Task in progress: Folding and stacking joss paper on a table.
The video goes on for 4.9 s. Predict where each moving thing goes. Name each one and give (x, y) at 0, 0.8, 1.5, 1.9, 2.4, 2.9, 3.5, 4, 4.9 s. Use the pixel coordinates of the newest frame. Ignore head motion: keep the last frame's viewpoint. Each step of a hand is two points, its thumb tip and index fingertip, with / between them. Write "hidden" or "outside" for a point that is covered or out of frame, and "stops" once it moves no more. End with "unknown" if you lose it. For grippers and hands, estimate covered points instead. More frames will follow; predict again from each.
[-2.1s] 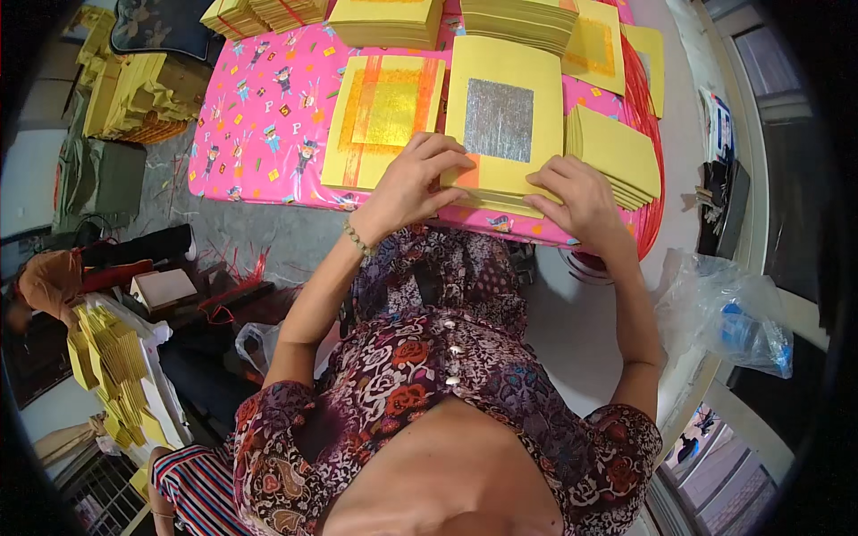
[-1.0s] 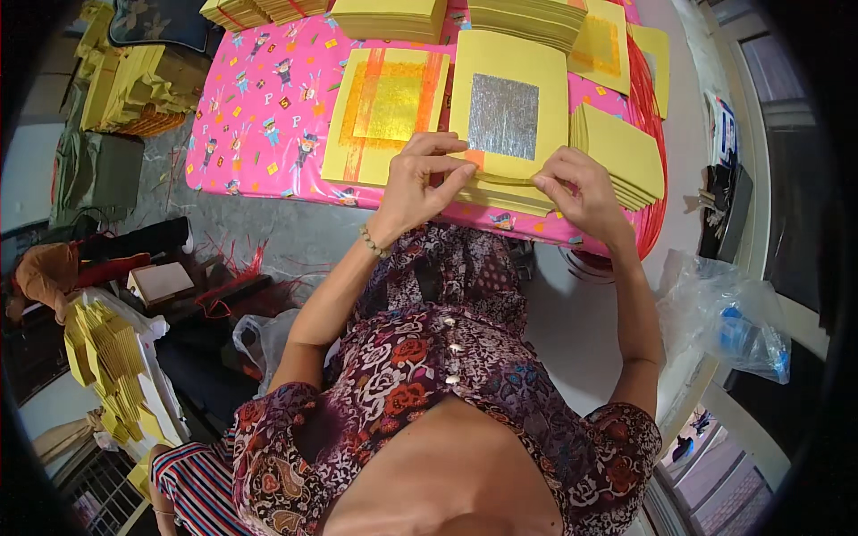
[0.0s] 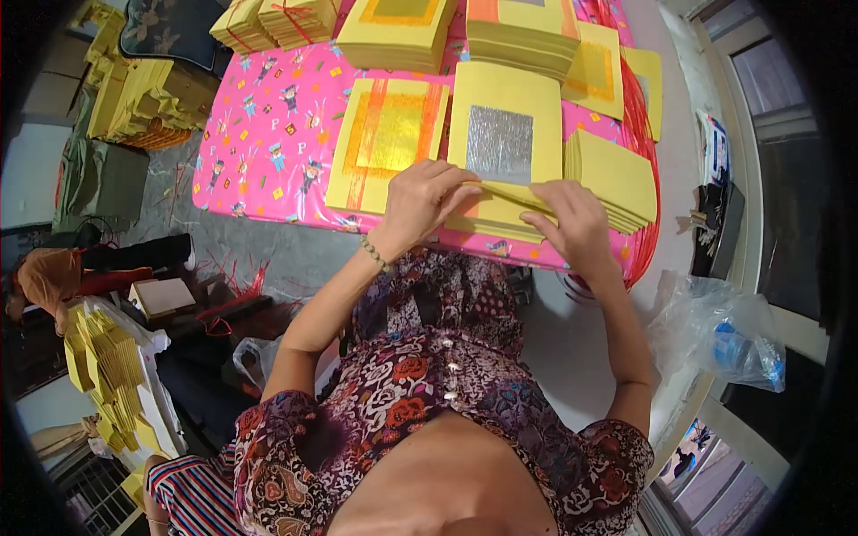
yellow joss paper with silver foil: (505, 133) (511, 99) (507, 101) (505, 102) (507, 100) (512, 98) (511, 99) (512, 102) (514, 95)
left hand: (475, 192)/(469, 182) (535, 178)/(539, 117) (530, 174)/(529, 116) (530, 176)/(520, 124) (529, 186)/(519, 127) (533, 184)/(527, 121) (534, 183)/(528, 120) (508, 179)/(510, 121) (469, 95)/(445, 75)
right hand: (533, 206)/(543, 197) (534, 75)/(538, 74) (501, 71)/(500, 69) (494, 73)/(497, 68) (495, 79)/(492, 64) (543, 131)/(553, 130) (536, 131)/(547, 131) (531, 136)/(545, 134) (530, 140)/(536, 123)

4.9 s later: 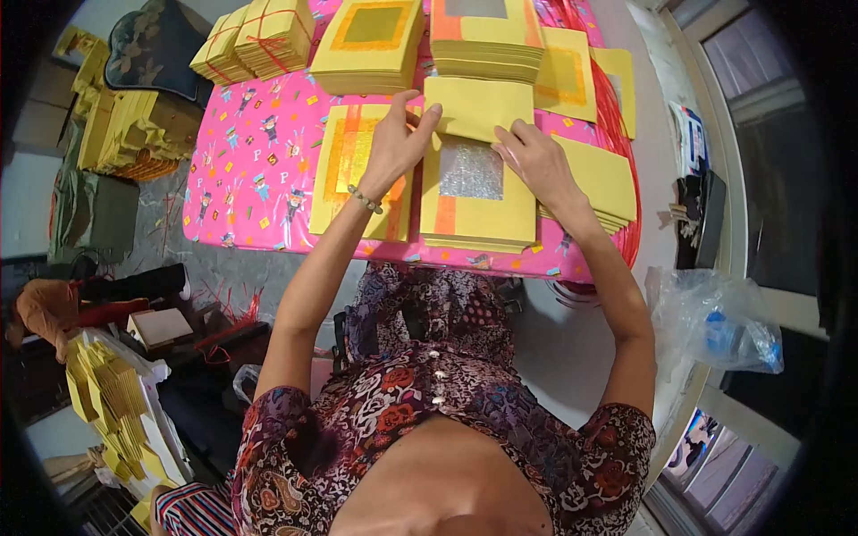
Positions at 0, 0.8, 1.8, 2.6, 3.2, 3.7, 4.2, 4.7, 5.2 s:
yellow joss paper with silver foil: (479, 110) (591, 162) (580, 179) (596, 172) stops
left hand: (436, 115)/(412, 97) (570, 167)/(552, 128) (554, 186)/(556, 125) (457, 232)/(455, 207) (442, 234)/(442, 214) (437, 236)/(440, 213) (440, 227)/(439, 216) (440, 226)/(438, 219) (443, 215)/(439, 210)
right hand: (498, 153)/(503, 136) (621, 183)/(634, 168) (607, 200)/(618, 184) (524, 236)/(529, 214) (512, 234)/(520, 227) (515, 222)/(524, 220) stops

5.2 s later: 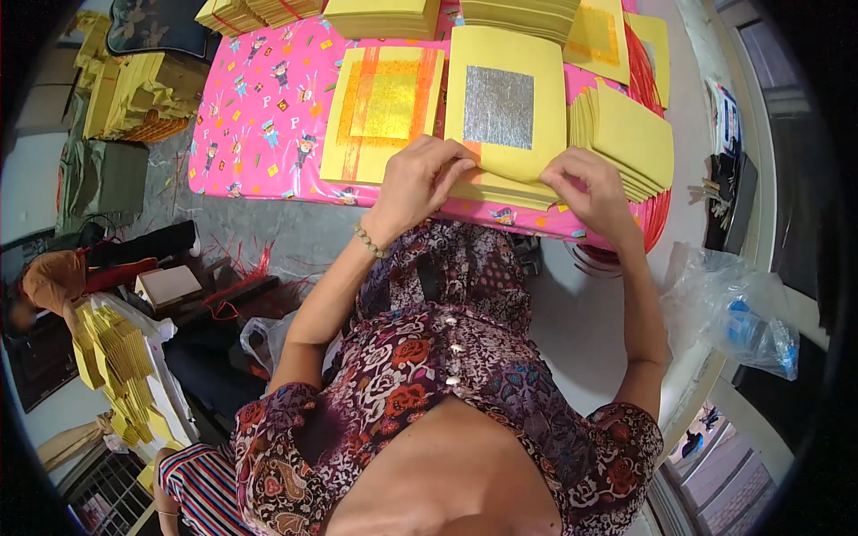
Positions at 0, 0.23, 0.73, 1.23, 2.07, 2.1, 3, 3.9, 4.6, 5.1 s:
yellow joss paper with silver foil: (505, 105) (505, 102) (511, 73) (508, 73) (503, 78) (503, 78) (501, 74) (508, 71) (508, 67) (508, 58)
left hand: (468, 165)/(464, 160) (467, 155)/(464, 152) (519, 145)/(530, 100) (536, 146)/(538, 86) (533, 148)/(527, 93) (532, 148)/(525, 94) unknown
right hand: (546, 178)/(553, 176) (536, 179)/(544, 163) (544, 51)/(546, 48) (525, 41)/(526, 39) (502, 46)/(499, 35) (502, 47)/(497, 34) (535, 111)/(549, 104) (526, 105)/(549, 104) (516, 109)/(538, 90) (520, 97)/(535, 98)

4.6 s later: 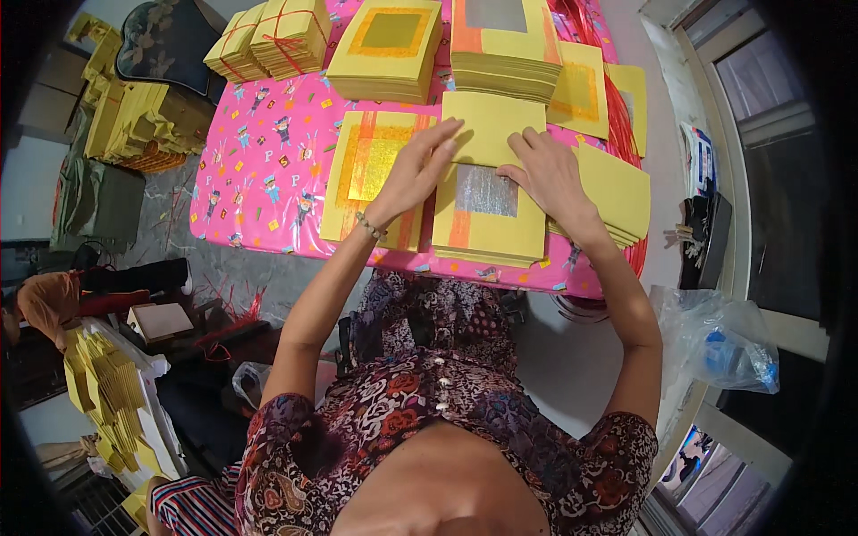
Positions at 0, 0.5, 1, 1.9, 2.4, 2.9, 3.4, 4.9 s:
yellow joss paper with silver foil: (493, 130) (494, 120) (556, 116) (598, 184) (595, 188) (597, 193) (611, 184) (611, 184)
left hand: (456, 151)/(459, 125) (460, 123)/(436, 106) (517, 134)/(517, 104) (574, 195)/(556, 167) (567, 200)/(555, 170) (570, 188)/(580, 152) (529, 215)/(540, 205) (347, 238)/(345, 220)
right hand: (501, 170)/(521, 151) (504, 158)/(518, 158) (601, 156)/(618, 136) (622, 213)/(631, 204) (619, 216)/(632, 205) (621, 213)/(624, 200) (628, 254)/(614, 245) (413, 242)/(413, 218)

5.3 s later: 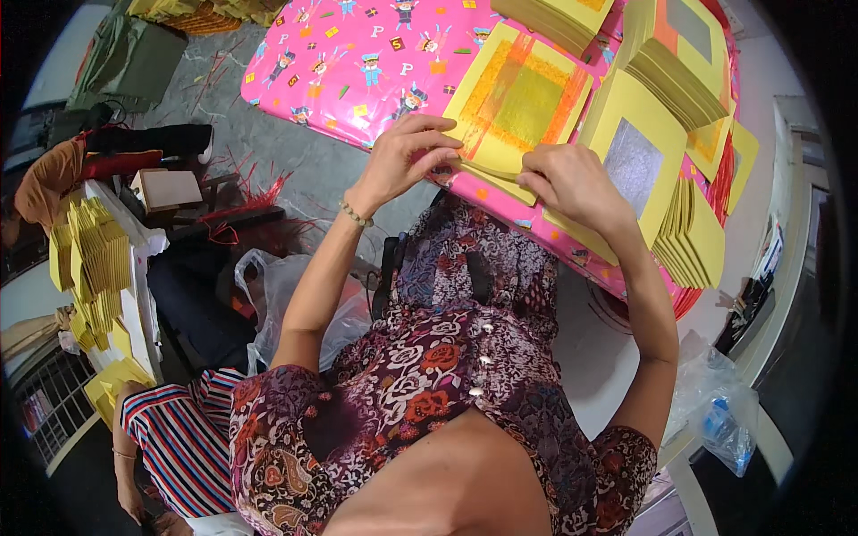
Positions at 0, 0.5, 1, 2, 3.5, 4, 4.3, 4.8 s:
yellow joss paper with gold foil: (519, 102) (518, 101) (520, 99) (528, 75) stops
left hand: (449, 155)/(455, 144) (452, 149)/(454, 142) (455, 147)/(453, 137) (529, 136)/(541, 87) (545, 144)/(551, 90) (533, 151)/(541, 94) (539, 151)/(548, 92) (544, 140)/(548, 87)
right hand: (526, 180)/(540, 178) (527, 173)/(541, 175) (527, 168)/(541, 173) (566, 68)/(578, 69) (536, 57)/(534, 46) (533, 121)/(535, 97) (550, 143)/(555, 114) (566, 66)/(572, 65)

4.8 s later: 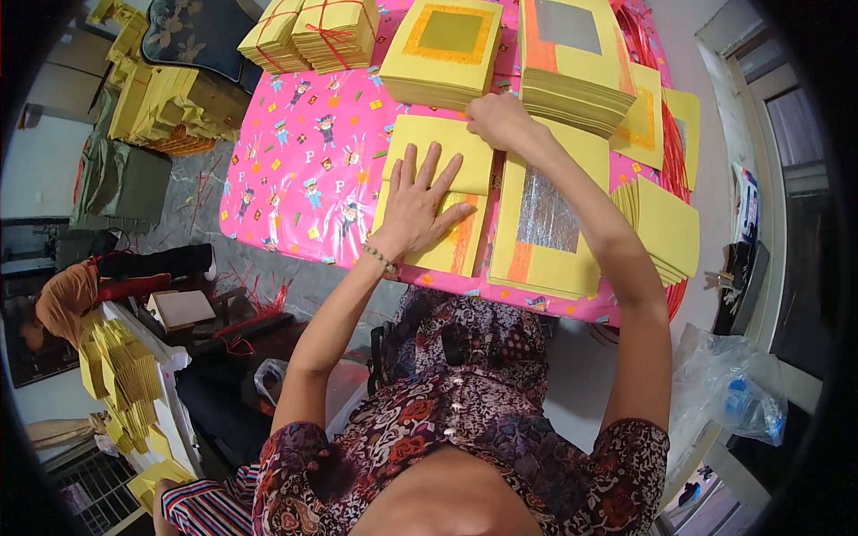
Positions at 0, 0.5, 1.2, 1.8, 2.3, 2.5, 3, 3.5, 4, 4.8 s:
left hand: (468, 208)/(457, 158) (461, 183)/(451, 144) (471, 188)/(450, 143) (470, 186)/(448, 143) (472, 187)/(448, 143) (473, 187)/(449, 143) (474, 188)/(450, 144) (458, 181)/(444, 141) unknown
right hand: (473, 127)/(480, 123) (470, 129)/(474, 125) (477, 177)/(497, 162) (483, 184)/(494, 173) (484, 183)/(494, 171) (484, 181)/(495, 170) (486, 188)/(489, 182) (473, 188)/(483, 174) (476, 200)/(485, 176) (477, 197)/(489, 178)

